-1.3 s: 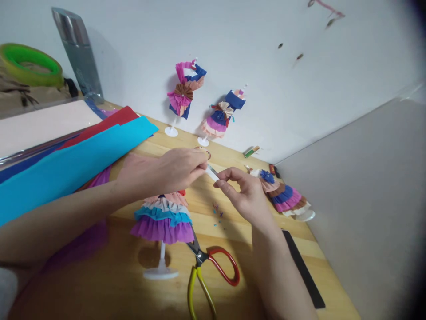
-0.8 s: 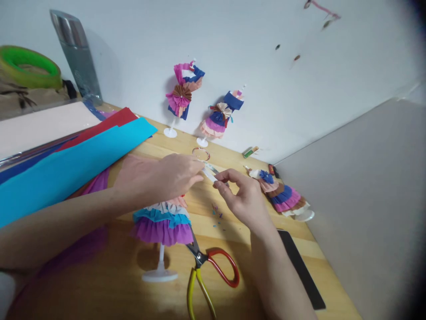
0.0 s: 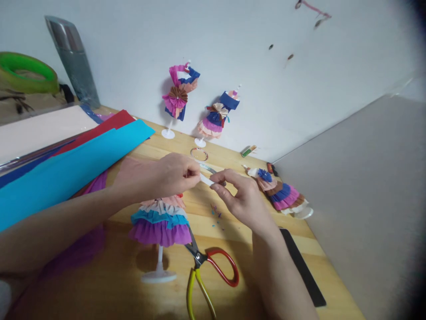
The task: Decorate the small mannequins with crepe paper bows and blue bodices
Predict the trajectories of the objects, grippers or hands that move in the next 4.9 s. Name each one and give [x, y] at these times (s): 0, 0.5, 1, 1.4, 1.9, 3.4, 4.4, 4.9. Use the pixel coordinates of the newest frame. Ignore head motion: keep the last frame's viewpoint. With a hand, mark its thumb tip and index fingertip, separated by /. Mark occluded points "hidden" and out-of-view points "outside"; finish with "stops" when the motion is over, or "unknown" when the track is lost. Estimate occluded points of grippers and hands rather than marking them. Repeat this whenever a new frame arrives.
white tape roll: [207, 174] [218, 177] [193, 133] [185, 119] [197, 136] [214, 157] [197, 148] [201, 164]
red and yellow scissors: [204, 266] [204, 266] [204, 266] [231, 264] [249, 220] [234, 201] [213, 250] [210, 260]
left hand: [195, 175]/[188, 185] [204, 179]/[202, 186] [184, 134]/[186, 139] [176, 120]/[179, 126] [191, 143]/[190, 147] [210, 170]/[202, 176] [188, 157]/[185, 163] [191, 168]/[185, 175]
right hand: [213, 184]/[211, 186] [235, 173]/[221, 171] [222, 273]/[218, 273] [238, 265]/[237, 270] [275, 226]/[235, 194] [251, 188]/[218, 198] [207, 247]/[213, 243] [218, 289]/[215, 268]

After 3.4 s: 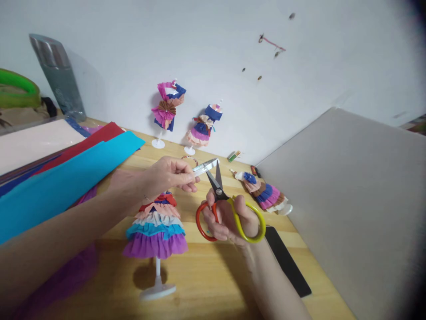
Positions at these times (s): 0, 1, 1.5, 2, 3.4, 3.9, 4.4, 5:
white tape roll: [205, 167] [189, 159] [193, 174] [193, 185] [191, 190] stops
red and yellow scissors: [225, 206] [209, 257] [207, 267] stops
left hand: [202, 179]/[196, 185] [180, 168]/[178, 173] [184, 178]/[179, 184] [186, 187]/[182, 192] [152, 169]/[154, 165] [150, 177]/[153, 177] [156, 177]/[159, 177] [153, 182]/[157, 181]
right hand: [238, 193]/[211, 205] [204, 255]/[209, 250] [217, 295]/[213, 274] [211, 198]/[199, 193] [176, 168]/[180, 173] [167, 182]/[171, 185] [168, 182]/[174, 186] [171, 182]/[176, 190]

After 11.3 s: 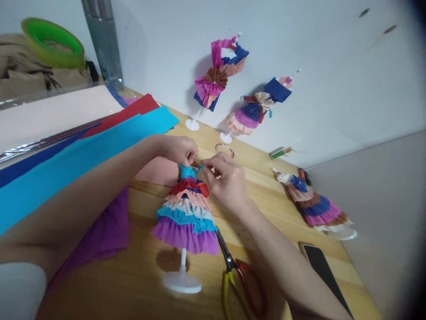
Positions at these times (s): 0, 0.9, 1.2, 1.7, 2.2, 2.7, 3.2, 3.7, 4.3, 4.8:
left hand: [185, 165]/[187, 166] [188, 165]/[190, 166] [188, 165]/[191, 165] [189, 163]/[193, 166] [190, 163]/[194, 167] [194, 165]/[206, 158] [195, 165]/[206, 157] [194, 166]/[205, 158] [193, 166]/[205, 159] [189, 162]/[202, 159]
right hand: [206, 166]/[196, 165] [194, 171]/[195, 176] [195, 172]/[196, 176] [196, 175]/[197, 178] [197, 175]/[197, 180] [196, 175]/[196, 180] [200, 178]/[191, 177] [208, 177]/[198, 176] [204, 172]/[194, 169] [198, 171]/[195, 169]

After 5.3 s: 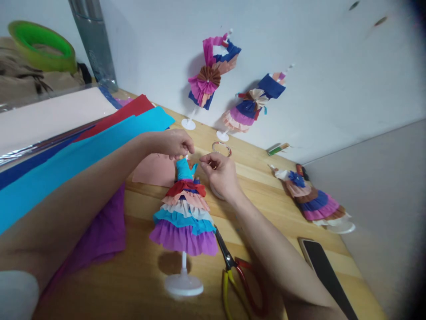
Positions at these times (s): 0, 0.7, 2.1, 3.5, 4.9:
left hand: [185, 154]/[191, 156] [184, 162]/[189, 164] [186, 157]/[188, 159] [184, 156]/[183, 161] [179, 160]/[181, 162]
right hand: [202, 164]/[198, 164] [194, 165]/[193, 168] [198, 173]/[196, 177] [200, 167]/[191, 164] [194, 165]/[193, 168]

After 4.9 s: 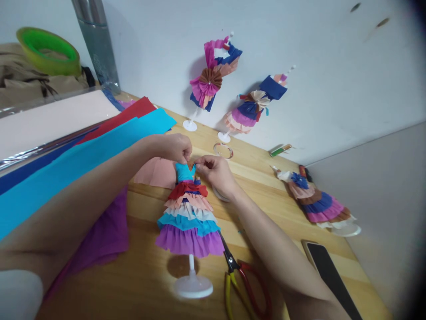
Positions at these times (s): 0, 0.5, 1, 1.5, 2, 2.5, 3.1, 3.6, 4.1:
mannequin in ruffled dress with turquoise bodice: [189, 211] [189, 210] [188, 210] [187, 217] [187, 219] [184, 224] [181, 223] [184, 223] [185, 217]
left hand: [181, 161]/[183, 163] [195, 143]/[190, 149] [224, 137]/[202, 157] [195, 193]/[183, 195] [201, 193]/[185, 191] [201, 214]/[180, 210] [197, 204]/[181, 201] [186, 189]/[179, 199] [185, 201]/[170, 207]
right hand: [196, 166]/[195, 169] [210, 167]/[211, 174] [209, 186]/[199, 188] [207, 198]/[195, 202] [228, 213]/[225, 215] [202, 235]/[200, 244] [191, 227]/[190, 218] [198, 229]/[192, 226] [192, 206]/[190, 210]

